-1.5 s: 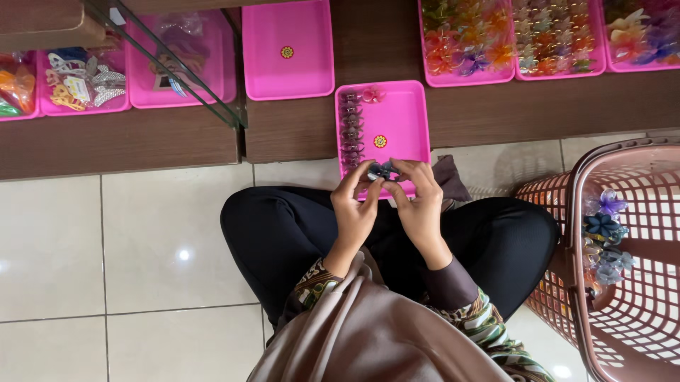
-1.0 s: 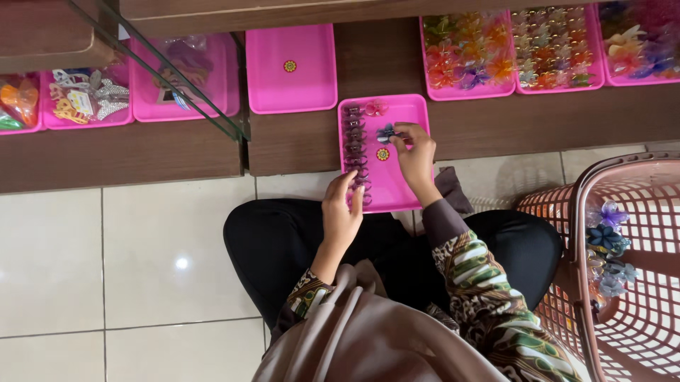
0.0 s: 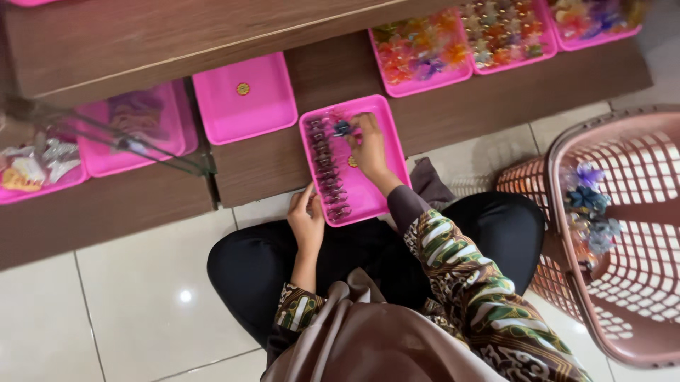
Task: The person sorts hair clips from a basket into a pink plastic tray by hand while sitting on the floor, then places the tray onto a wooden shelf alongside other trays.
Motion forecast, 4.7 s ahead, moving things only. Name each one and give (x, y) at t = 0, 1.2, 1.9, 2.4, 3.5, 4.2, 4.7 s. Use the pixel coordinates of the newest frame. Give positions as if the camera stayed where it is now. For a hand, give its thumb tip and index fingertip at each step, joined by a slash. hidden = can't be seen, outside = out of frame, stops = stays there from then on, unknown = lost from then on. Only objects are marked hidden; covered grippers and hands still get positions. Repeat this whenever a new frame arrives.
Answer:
pink flower hair clip: hidden hidden hidden (616, 234) (454, 184) (379, 222) (357, 211)
left hand: (316, 196)/(312, 181) (323, 199)/(324, 181) (318, 198)/(317, 183) (317, 198)/(317, 184) (371, 214)/(370, 197) (370, 227)/(367, 214) (356, 217)/(348, 214)
right hand: (348, 139)/(352, 127) (634, 222)/(619, 214) (612, 227)/(603, 234) (612, 232)/(609, 238) (464, 183)/(441, 172) (389, 211)/(373, 227) (370, 221)/(369, 200)

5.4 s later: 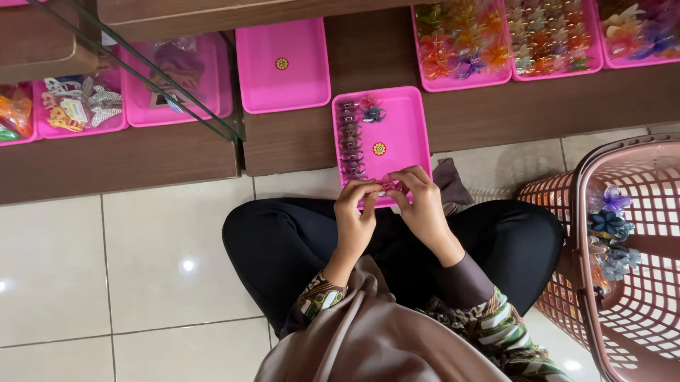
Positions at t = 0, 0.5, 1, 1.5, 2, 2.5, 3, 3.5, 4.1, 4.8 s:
pink flower hair clip: (390, 187) (378, 134) (373, 127) (367, 127) stops
pink flower hair clip: (565, 265) (565, 265) (565, 265) (565, 265) (565, 265) (565, 265) (565, 265) (553, 263) (641, 256) (440, 223)
left hand: (374, 191)/(382, 185) (334, 185)/(323, 163) (322, 188)/(313, 168) (321, 186)/(313, 168) (351, 188)/(343, 167) (384, 187)/(379, 175) (460, 220)/(462, 208) (500, 251)/(509, 245) (496, 248)/(503, 241) (438, 234)/(439, 214)
right hand: (387, 190)/(389, 176) (383, 139)/(385, 127) (374, 135)/(383, 120) (381, 126)/(379, 110) (459, 146)/(456, 133) outside/(678, 243) (590, 272)/(585, 273) (561, 268)/(570, 276) (641, 266)/(655, 268) (442, 226)/(443, 224)

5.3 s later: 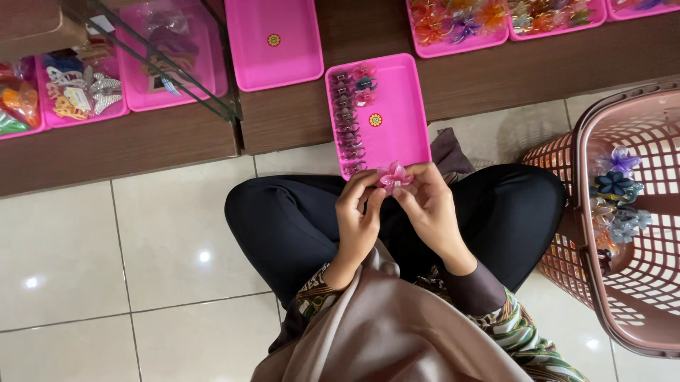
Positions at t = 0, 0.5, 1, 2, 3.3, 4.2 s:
pink flower hair clip: (394, 177) (381, 178) (381, 142) (371, 116) (364, 113) (364, 113)
pink flower hair clip: hidden hidden hidden hidden (572, 199) (676, 192)
left hand: (381, 184)/(382, 169) (383, 182)/(364, 154) (365, 162)/(353, 140) (341, 157)/(338, 145) (363, 157)/(362, 149) (344, 160)/(346, 150)
right hand: (394, 186)/(399, 170) (384, 193)/(391, 160) (389, 150)/(388, 126) (374, 127)/(380, 110) (564, 206)/(565, 197) (654, 210)/(662, 201)

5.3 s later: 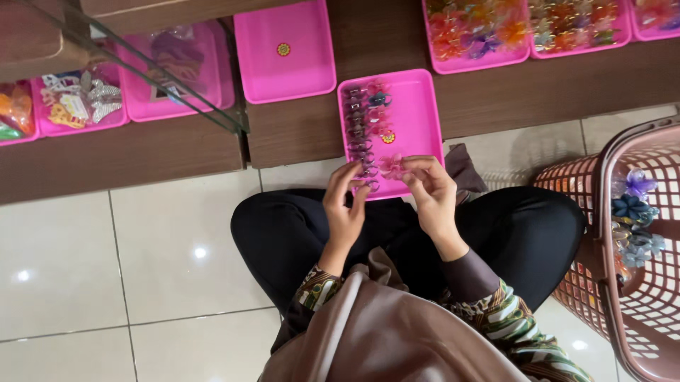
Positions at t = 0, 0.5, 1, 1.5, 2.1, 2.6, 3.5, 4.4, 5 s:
pink flower hair clip: (392, 168) (391, 193) (400, 209) (402, 201) (410, 197) (408, 198) (411, 194) (390, 147) (385, 145)
left hand: (367, 182)/(361, 163) (388, 198)/(381, 174) (399, 214)/(399, 185) (399, 205)/(398, 177) (386, 197)/(403, 191) (405, 206)/(404, 184) (406, 206)/(402, 180) (355, 172)/(355, 163) (355, 175)/(355, 163)
right hand: (404, 172)/(403, 162) (399, 200)/(400, 179) (410, 212)/(409, 200) (414, 203)/(411, 187) (420, 195)/(420, 183) (412, 198)/(415, 188) (414, 197)/(423, 189) (395, 157)/(400, 143) (411, 160)/(423, 134)

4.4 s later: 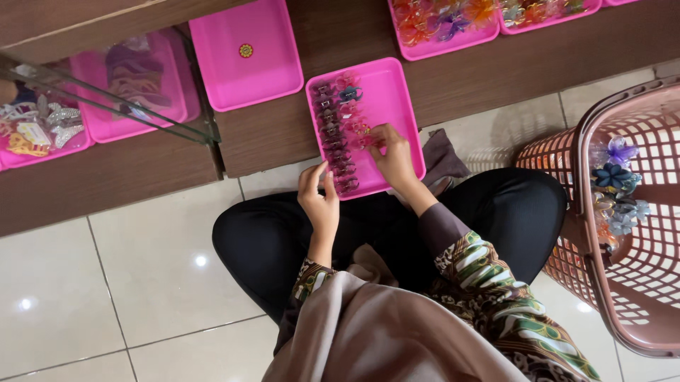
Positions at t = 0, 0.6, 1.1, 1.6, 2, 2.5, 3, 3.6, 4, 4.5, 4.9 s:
pale blue flower hair clip: hidden hidden hidden (584, 185) (584, 185) (617, 188) (580, 164) (399, 204) (385, 197) (399, 209) (397, 217)
left hand: (328, 170)/(326, 161) (331, 171)/(328, 160) (331, 175)/(329, 164) (330, 176)/(329, 165) (338, 175)/(338, 163) (330, 175)/(331, 163) (326, 178)/(328, 167) (380, 203)/(378, 180) (384, 204)/(363, 180) (404, 223)/(380, 205) (397, 224)/(379, 209)
right hand: (369, 149)/(371, 134) (384, 151)/(392, 123) outside (602, 222)/(588, 222) (580, 212)/(576, 203) (605, 206)/(625, 204) (571, 176)/(593, 150) (398, 198)/(394, 185) (388, 207)/(392, 176) (401, 206)/(405, 198) (408, 217)/(406, 204)

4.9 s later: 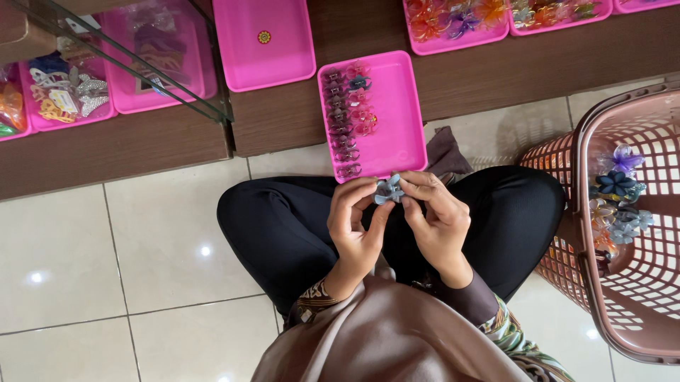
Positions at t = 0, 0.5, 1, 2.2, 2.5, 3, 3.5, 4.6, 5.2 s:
pale blue flower hair clip: (389, 190) (394, 203) (407, 217) (380, 170) (375, 155) (373, 147) stops
grey-blue flower hair clip: (578, 189) (578, 189) (578, 189) (578, 189) (578, 189) (578, 189) (578, 189) (578, 189) (605, 179)
left hand: (389, 199)/(374, 183) (395, 209)/(381, 194) (409, 223)/(399, 202) (376, 177)/(367, 168) (335, 161)/(332, 154) (333, 164)/(331, 154) (333, 167)/(329, 156) (336, 169)/(339, 159) (329, 171)/(336, 154)
right hand: (401, 194)/(400, 182) (421, 203)/(414, 187) (415, 217)/(415, 204) (388, 176)/(385, 159) (380, 158)/(380, 145) (380, 153)/(381, 142) (452, 162)/(461, 151) (574, 200)/(580, 192) (612, 194)/(625, 179)

